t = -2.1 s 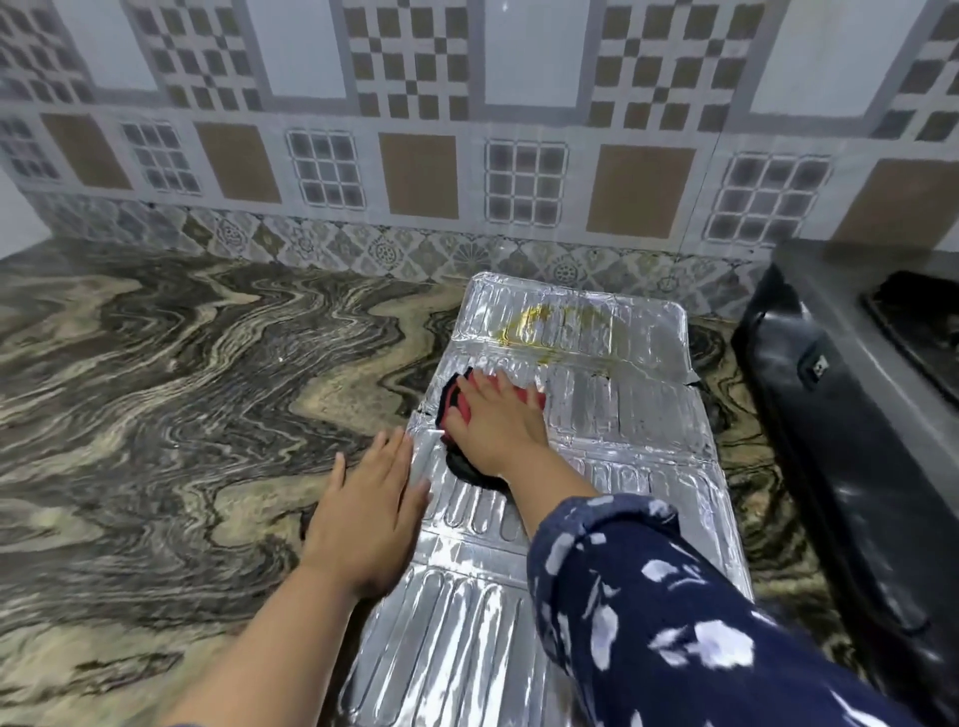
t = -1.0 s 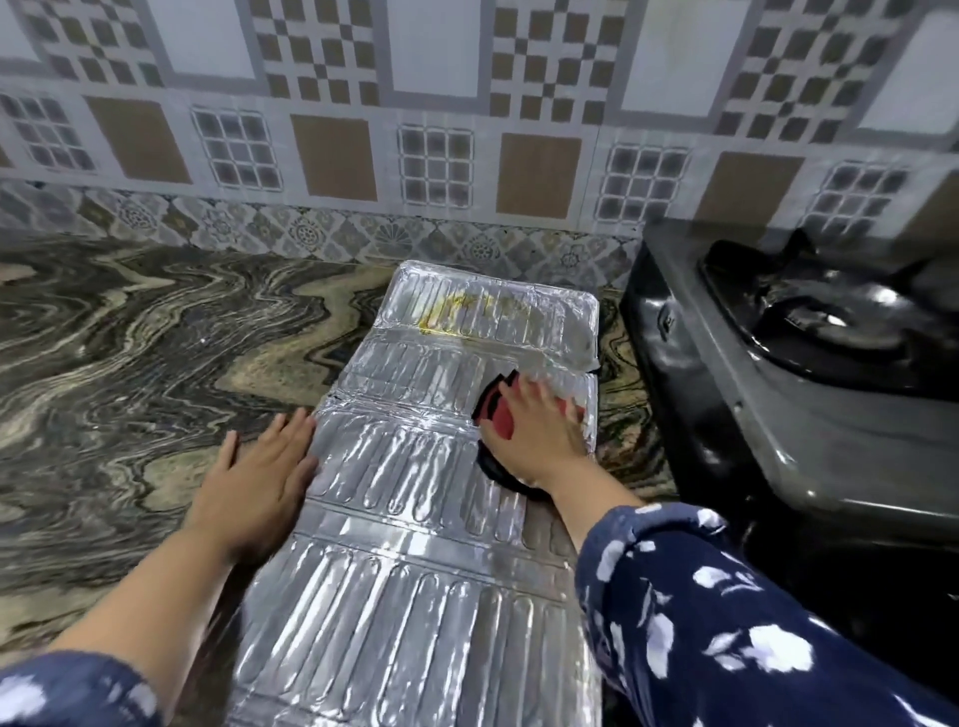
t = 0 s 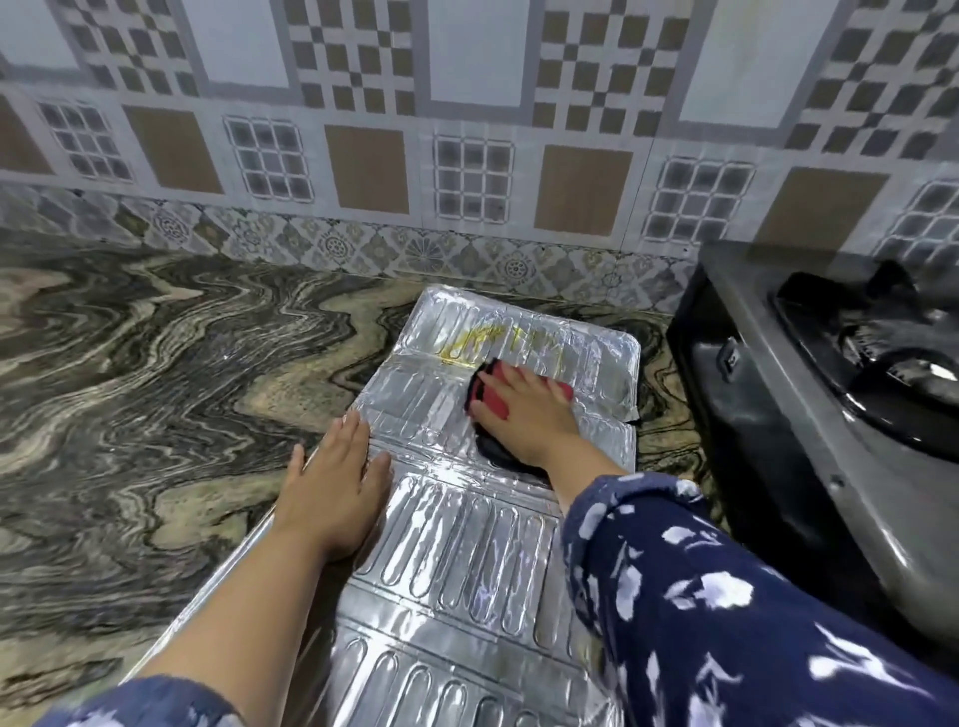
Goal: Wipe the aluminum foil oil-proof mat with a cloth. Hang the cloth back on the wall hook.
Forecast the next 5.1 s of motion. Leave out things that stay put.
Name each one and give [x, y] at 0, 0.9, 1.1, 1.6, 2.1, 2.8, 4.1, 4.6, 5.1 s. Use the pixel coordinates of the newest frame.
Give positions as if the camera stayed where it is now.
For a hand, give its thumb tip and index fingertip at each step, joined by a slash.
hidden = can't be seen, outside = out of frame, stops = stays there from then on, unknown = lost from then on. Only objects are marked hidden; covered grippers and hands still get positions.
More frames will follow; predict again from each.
red and black cloth: [509, 414] [570, 363] [569, 368] [468, 337] [434, 367] [416, 392] [469, 494] [466, 448] [612, 47]
aluminum foil oil-proof mat: [457, 585] [442, 587] [431, 603] stops
left hand: [380, 451]/[362, 410] [357, 407]/[350, 380] [348, 415]/[339, 380] [345, 412]/[345, 379] [343, 410]/[347, 377] [342, 409]/[347, 377] [433, 486]/[437, 436] [425, 437]/[444, 387] [543, 70]/outside
right hand: [472, 402]/[481, 367] [533, 355]/[554, 332] [532, 356]/[552, 332] [434, 332]/[449, 309] [404, 369]/[401, 342] [380, 398]/[380, 364] [486, 457]/[489, 424] [492, 400]/[483, 375] [624, 43]/outside

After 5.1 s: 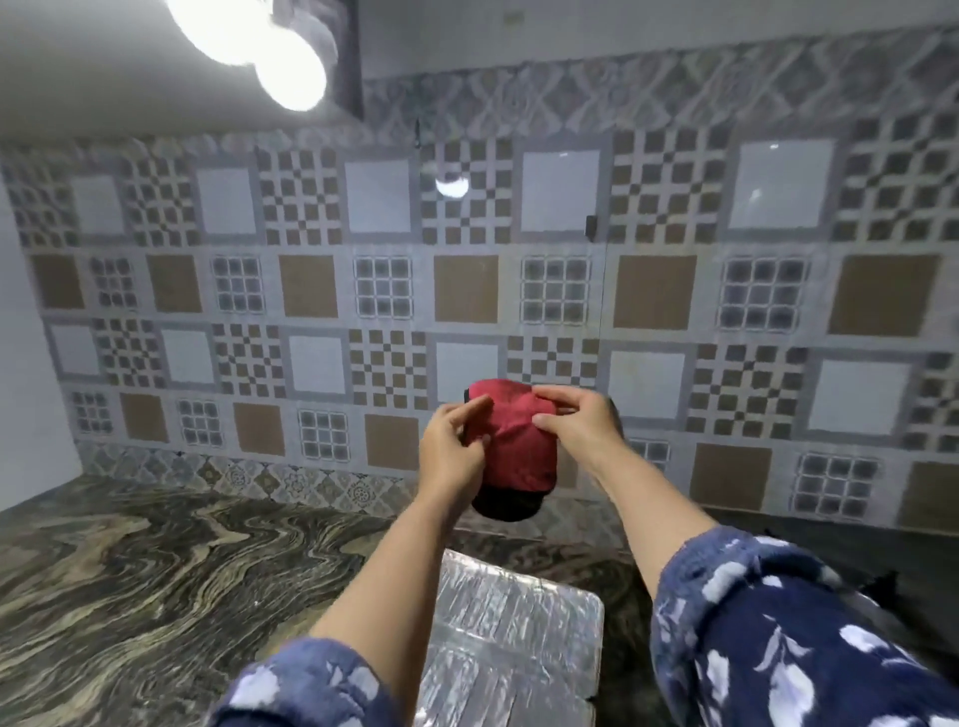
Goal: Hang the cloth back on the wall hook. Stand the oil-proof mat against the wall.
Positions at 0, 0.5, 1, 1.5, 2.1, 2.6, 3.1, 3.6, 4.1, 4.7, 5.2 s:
red and black cloth: [511, 445] [581, 261] [587, 280] [585, 269] stops
aluminum foil oil-proof mat: [509, 660] [509, 660] [509, 660] [509, 660] outside outside outside outside [143, 649] [192, 566] [372, 414]
left hand: [484, 439]/[492, 397] [563, 252]/[566, 216] [570, 277]/[574, 250] [523, 388]/[541, 383] outside outside outside outside outside outside [169, 310]/[231, 273]
right hand: [530, 421]/[530, 389] [603, 233]/[599, 209] [601, 257]/[595, 244] [581, 366]/[559, 332] outside outside outside [65, 586]/[74, 567] [177, 509]/[150, 497] [206, 426]/[202, 428] [425, 273]/[414, 271]

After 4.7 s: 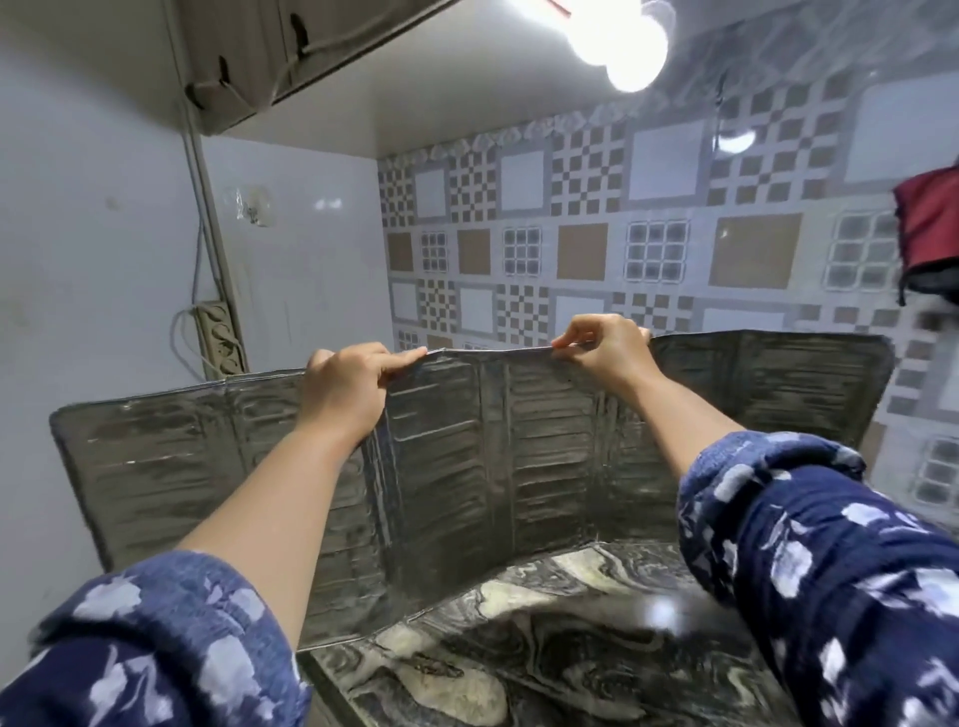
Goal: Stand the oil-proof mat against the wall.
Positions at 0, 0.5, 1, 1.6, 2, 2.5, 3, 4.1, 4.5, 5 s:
aluminum foil oil-proof mat: [502, 457] [679, 358] outside outside outside outside outside outside outside outside
left hand: [375, 362]/[421, 341] [546, 262]/[589, 234] [863, 237]/[885, 222] outside outside outside [940, 371]/[957, 365] outside/[953, 377] outside outside
right hand: [551, 350]/[553, 351] [752, 230]/[740, 228] outside outside outside outside outside outside outside outside

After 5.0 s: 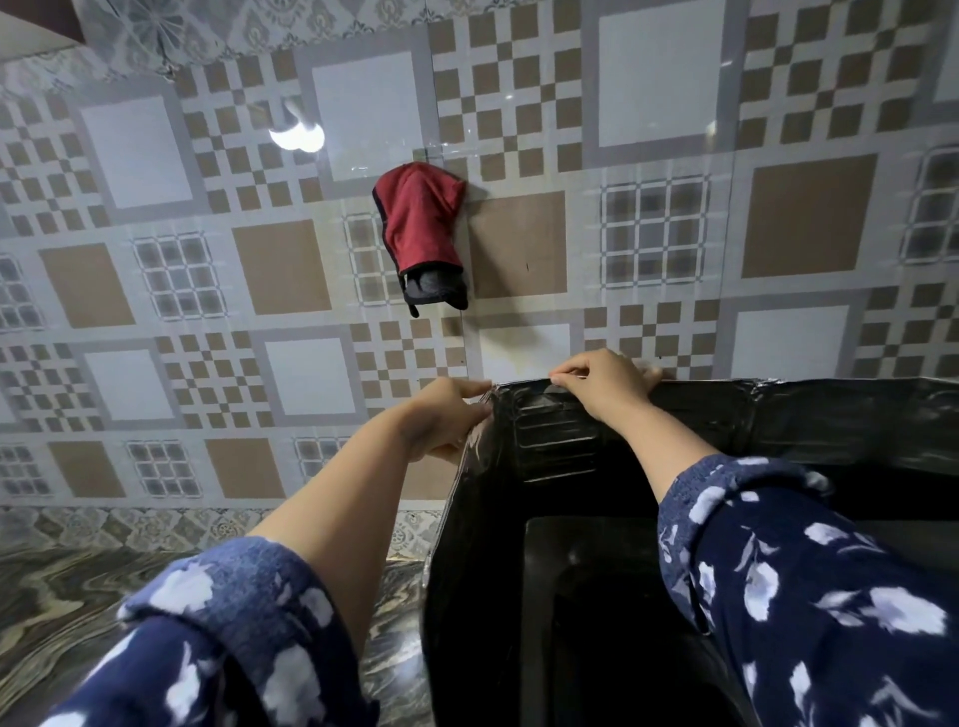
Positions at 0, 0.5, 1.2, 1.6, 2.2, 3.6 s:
aluminum foil oil-proof mat: [617, 472] [608, 464] [612, 467] [610, 468] [591, 469] [601, 469]
left hand: [493, 400]/[497, 377] [487, 390]/[491, 377] [490, 379]/[493, 383] [474, 393]/[476, 386] [481, 393]/[484, 393] [489, 398]/[488, 380]
right hand: [556, 365]/[556, 377] [545, 365]/[552, 373] [554, 365]/[551, 367] [551, 365]/[540, 369] [519, 362]/[512, 365] [572, 369]/[534, 360]

